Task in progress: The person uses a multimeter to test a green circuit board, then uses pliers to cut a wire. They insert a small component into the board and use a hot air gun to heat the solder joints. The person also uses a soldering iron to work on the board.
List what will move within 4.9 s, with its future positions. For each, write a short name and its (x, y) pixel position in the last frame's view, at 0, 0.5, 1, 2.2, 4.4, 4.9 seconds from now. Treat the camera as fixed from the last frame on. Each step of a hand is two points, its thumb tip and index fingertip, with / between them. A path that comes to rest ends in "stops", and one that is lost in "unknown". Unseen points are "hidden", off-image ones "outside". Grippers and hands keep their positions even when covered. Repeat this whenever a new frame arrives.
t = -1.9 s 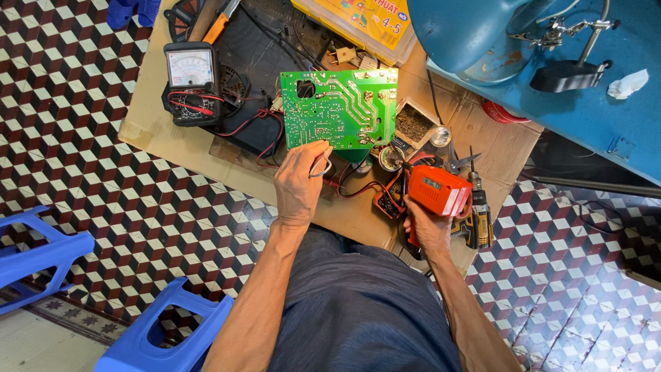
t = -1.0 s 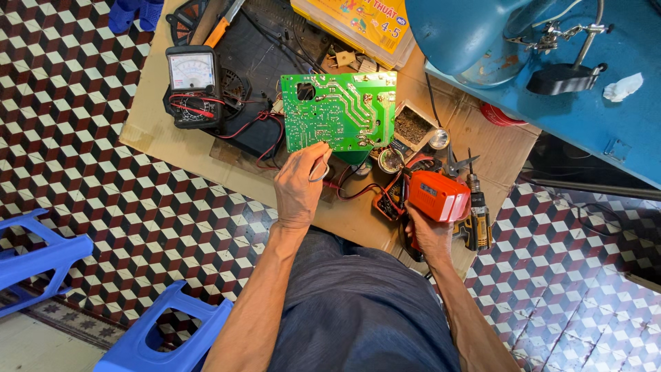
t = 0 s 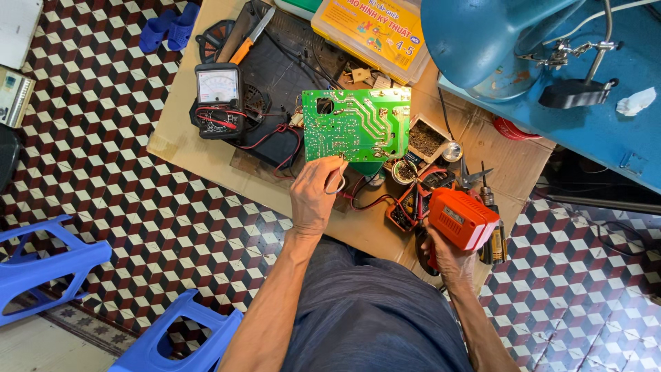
orange-red soldering gun: (461, 218) (461, 224) (459, 245) (280, 252) hidden hidden
left hand: (344, 168)/(337, 161) (338, 172)/(336, 163) (349, 232)/(349, 227) (305, 247)/(304, 231) unknown
right hand: (428, 226)/(432, 219) (428, 231)/(432, 223) (437, 254)/(438, 243) (357, 223)/(357, 220) outside outside

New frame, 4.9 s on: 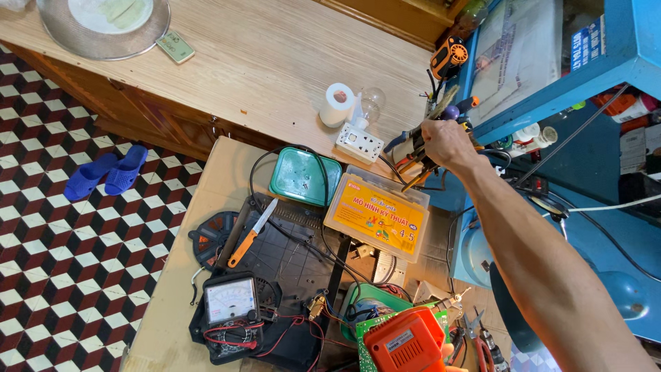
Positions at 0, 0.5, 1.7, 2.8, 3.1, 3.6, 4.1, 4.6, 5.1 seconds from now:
orange-red soldering gun: hidden (408, 351) outside outside outside outside outside stops
right hand: (436, 142)/(432, 141) (459, 115)/(453, 120) outside outside outside outside outside outside outside

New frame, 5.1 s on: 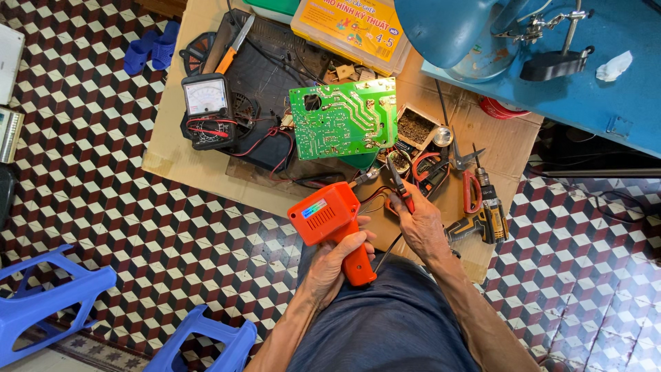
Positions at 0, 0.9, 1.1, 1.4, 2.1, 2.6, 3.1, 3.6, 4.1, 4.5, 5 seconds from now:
orange-red soldering gun: (325, 216) (344, 227) (337, 226) (341, 224) (354, 239) (347, 229) (344, 210) (342, 203) stops
red-and-black-handled pliers: (400, 186) (420, 195) (421, 197) (424, 196) (437, 202) (434, 197) (421, 188) stops
left hand: (360, 236)/(365, 220) (367, 240)/(364, 221) (365, 241)/(358, 235) (366, 237)/(361, 225) (359, 238)/(359, 214) (365, 239)/(366, 224) (376, 228)/(377, 212) (372, 221)/(382, 214) stops
right hand: (393, 197)/(395, 180) (412, 210)/(406, 203) (415, 212)/(408, 200) (417, 210)/(409, 201) (434, 219)/(440, 233) (427, 212)/(417, 215) (412, 199)/(407, 192) stops

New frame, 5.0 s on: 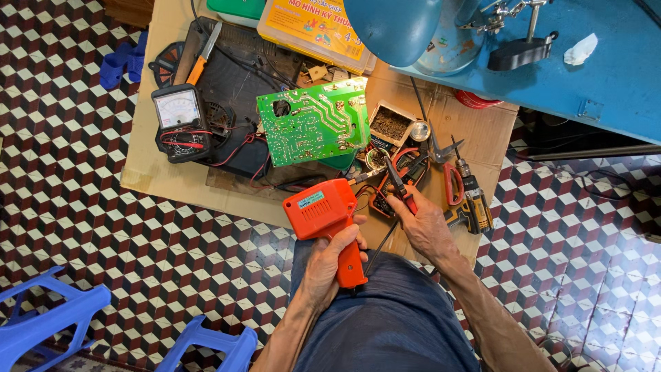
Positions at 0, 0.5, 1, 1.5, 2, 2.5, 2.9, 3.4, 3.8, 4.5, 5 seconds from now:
orange-red soldering gun: (322, 212) (324, 221) (323, 233) (333, 254) (358, 264) (374, 269) (355, 263) (306, 228) (303, 222) (306, 217) (307, 216)
red-and-black-handled pliers: (400, 186) (408, 197) (412, 205) (418, 211) (441, 214) (448, 213) (448, 198) (390, 187) (386, 184) (389, 184) (391, 182)
left hand: (352, 229)/(363, 219) (357, 241)/(357, 226) (345, 253)/(343, 237) (338, 253)/(335, 234) (346, 253)/(355, 227) (355, 247)/(369, 230) (357, 253)/(356, 234) (344, 237)/(340, 225) (344, 233)/(339, 221) (345, 229)/(340, 216) (346, 228)/(342, 215)
right hand: (392, 200)/(392, 193) (399, 208)/(394, 212) (405, 220)/(400, 223) (413, 226)/(411, 232) (438, 228)/(446, 237) (450, 226)/(461, 233) (441, 215)/(442, 231) (382, 201)/(377, 187) (379, 198)/(373, 187) (382, 198)/(378, 196) (383, 196)/(379, 194)

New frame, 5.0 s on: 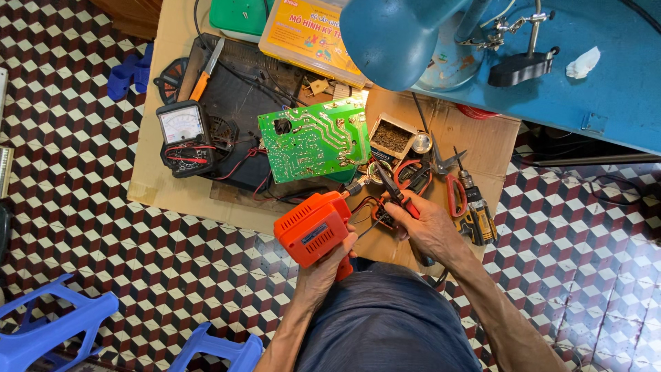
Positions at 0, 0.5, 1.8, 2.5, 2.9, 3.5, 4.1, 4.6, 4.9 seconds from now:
orange-red soldering gun: (313, 228) (336, 242) (320, 239) (310, 226) (309, 224) (309, 220) (311, 221) (317, 222) (328, 230)
red-and-black-handled pliers: (398, 192) (413, 198) (417, 196) (391, 186) (391, 186) (391, 186) (392, 188) (400, 190) (409, 195)
left hand: (352, 241)/(348, 226) (347, 243)/(342, 230) (354, 249)/(351, 237) (347, 236)/(349, 224) (345, 233)/(351, 230) (341, 232)/(346, 219) (344, 230)/(352, 230) (351, 237)/(349, 230) (350, 244)/(349, 232)
right hand: (389, 207)/(385, 204) (407, 215)/(402, 209) (409, 207)/(404, 197) (385, 202)/(383, 190) (385, 201)/(382, 190) (384, 202)/(380, 190) (384, 202)/(383, 196) (393, 205)/(396, 210) (403, 211)/(422, 234)

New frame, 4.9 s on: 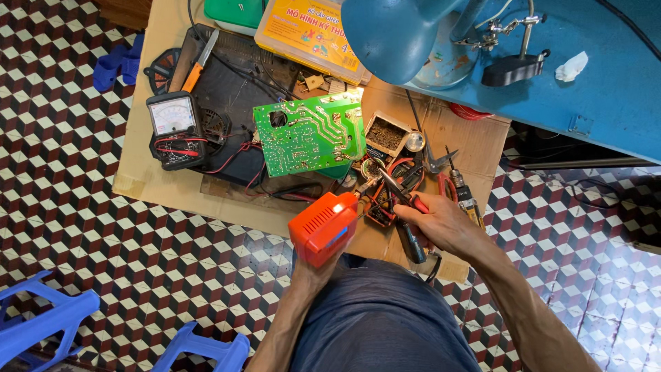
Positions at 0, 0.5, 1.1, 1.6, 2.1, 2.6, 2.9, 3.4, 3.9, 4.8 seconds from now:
orange-red soldering gun: (323, 226) (336, 251) (334, 259) (355, 243) (394, 214) (455, 227) (481, 278) (459, 302) (479, 299) (454, 284)
red-and-black-handled pliers: (404, 193) (438, 183) (457, 201) (443, 197) (416, 226) (416, 226) (416, 226) (416, 226) (416, 226) hidden
left hand: (345, 240)/(344, 228) (341, 244)/(337, 231) (338, 244)/(336, 234) (363, 250)/(360, 231) (393, 228)/(388, 208) (435, 253)/(428, 207) (333, 264)/(335, 252) (320, 251)/(318, 252) (339, 258)/(344, 253) (284, 268)/(282, 257)
right hand: (398, 208)/(416, 232) (433, 197)/(446, 220) (449, 212)/(449, 225) (428, 211)/(447, 204) (422, 244)/(429, 216) (414, 230)/(423, 214) (435, 255)/(452, 246) (413, 276)/(424, 266) (432, 266)/(441, 253) (435, 253)/(438, 237)

